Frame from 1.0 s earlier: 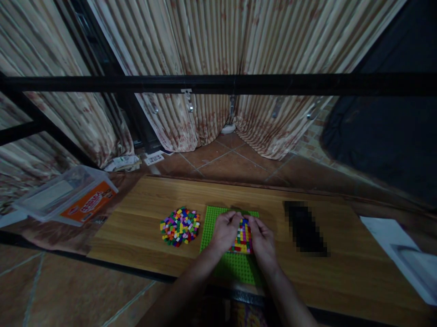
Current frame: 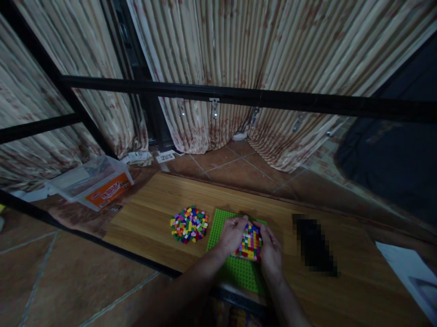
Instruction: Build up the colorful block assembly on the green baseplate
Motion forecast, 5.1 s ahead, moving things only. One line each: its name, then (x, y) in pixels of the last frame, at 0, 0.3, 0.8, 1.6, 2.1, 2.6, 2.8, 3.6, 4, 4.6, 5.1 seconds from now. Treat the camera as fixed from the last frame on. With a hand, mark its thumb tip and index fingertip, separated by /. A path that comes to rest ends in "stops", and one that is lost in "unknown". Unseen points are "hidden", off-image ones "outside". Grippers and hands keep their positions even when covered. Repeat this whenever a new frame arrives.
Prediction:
small pink brick: hidden hidden hidden hidden hidden (227, 266) (233, 269) (258, 228) (257, 228) (256, 227) hidden
left hand: (247, 217)/(252, 228) (247, 216)/(251, 228) (225, 223)/(231, 219) (192, 234)/(194, 235) (208, 248)/(211, 250) (228, 270)/(227, 267) (233, 272)/(228, 267) (226, 253)/(226, 253) (225, 253)/(227, 255) (225, 255)/(228, 256) (225, 256)/(229, 259)
right hand: (261, 226)/(253, 224) (260, 226)/(252, 223) (266, 229)/(257, 225) (265, 231)/(257, 227) (248, 258)/(244, 248) (232, 276)/(226, 274) (234, 274)/(228, 270) (260, 230)/(255, 227) (257, 228)/(255, 226) (257, 232)/(255, 228) (257, 218)/(253, 219)

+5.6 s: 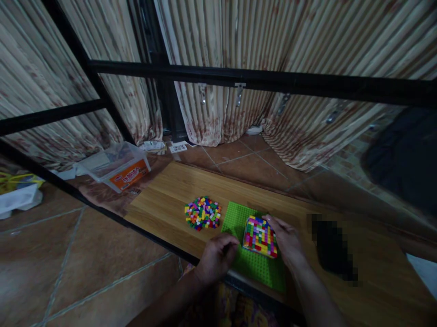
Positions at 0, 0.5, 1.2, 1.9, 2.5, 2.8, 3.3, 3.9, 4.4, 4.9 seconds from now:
small pale brick: hidden hidden hidden (256, 254) (279, 224) (276, 223) (275, 223) (276, 224) hidden hidden
left hand: (238, 247)/(242, 250) (205, 226)/(210, 222) (219, 225)/(220, 225) (264, 259)/(258, 250) (244, 230)/(241, 220) (248, 232)/(245, 219) (248, 232)/(249, 219) (249, 233)/(251, 218) (255, 241)/(251, 220) (262, 250)/(250, 219)

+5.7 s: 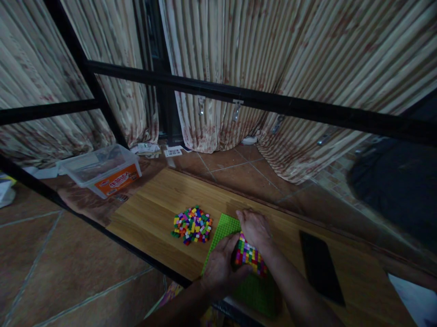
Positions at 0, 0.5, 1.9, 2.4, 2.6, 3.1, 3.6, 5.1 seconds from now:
left hand: (251, 268)/(244, 234) (253, 271)/(244, 235) (252, 273)/(245, 238) (223, 261)/(225, 240) (180, 244)/(182, 231) (179, 237)/(179, 227) (180, 236)/(183, 230) (175, 239)/(182, 234)
right hand: (239, 210)/(242, 219) (239, 208)/(239, 217) (231, 209)/(233, 220) (233, 207)/(231, 219) (248, 199)/(239, 208) (246, 207)/(243, 217) (250, 206)/(246, 213) (225, 325)/(218, 316)

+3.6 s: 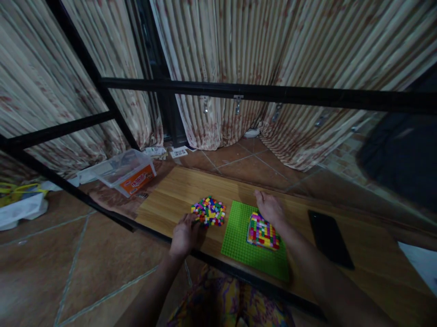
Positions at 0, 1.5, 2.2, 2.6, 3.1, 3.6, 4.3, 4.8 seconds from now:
small lime green brick: hidden hidden hidden hidden hidden (222, 216) (212, 223) (216, 232)
left hand: (197, 223)/(199, 219) (194, 224)/(199, 221) (203, 227)/(202, 224) (195, 226)/(197, 222) (199, 227)/(201, 217) (205, 232)/(205, 218) (211, 228)/(214, 220) (215, 235)/(218, 235)
right hand: (257, 192)/(254, 199) (245, 281)/(239, 279) (220, 244)/(214, 243) (206, 231)/(204, 232) (221, 226)/(216, 224) (223, 219)/(223, 216) (218, 224)/(215, 223) (220, 233)/(216, 234)

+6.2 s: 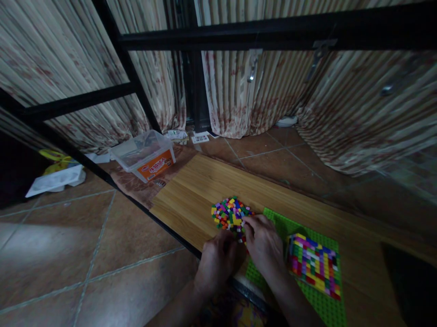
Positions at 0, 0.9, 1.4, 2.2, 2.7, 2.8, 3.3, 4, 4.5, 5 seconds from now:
left hand: (235, 244)/(238, 242) (233, 244)/(238, 241) (233, 243)/(238, 241) (235, 237)/(241, 233) (221, 231)/(224, 231) (214, 225)/(216, 226) (210, 222)/(216, 218) (215, 212)/(214, 213) (215, 210)/(216, 210) (216, 211)/(218, 210)
right hand: (248, 224)/(243, 222) (244, 226)/(241, 230) (245, 228)/(241, 229) (242, 234)/(232, 233) (248, 226)/(240, 227) (250, 224)/(244, 225) (238, 216)/(233, 217) (245, 224)/(241, 224) (249, 227)/(244, 226) (236, 206)/(231, 203)

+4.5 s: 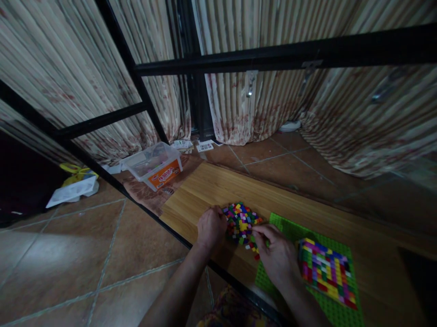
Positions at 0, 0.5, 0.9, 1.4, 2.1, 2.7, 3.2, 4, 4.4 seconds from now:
small orange brick: hidden hidden hidden (222, 214) (229, 223) (244, 225) (246, 223) (243, 226) (243, 227)
left hand: (222, 216)/(223, 216) (224, 217)/(225, 216) (222, 219)/(225, 219) (222, 214)/(224, 212) (232, 223)/(228, 221) (242, 227)/(245, 225) (242, 226)/(248, 228) (243, 226)/(245, 221) (242, 228)/(246, 225)
right hand: (256, 232)/(251, 231) (242, 212)/(237, 209) (235, 208)/(231, 210) (252, 216)/(245, 214) (252, 224)/(247, 223) (248, 224)/(242, 222) (250, 223)/(244, 221) (247, 226)/(242, 222) (246, 228)/(241, 226)

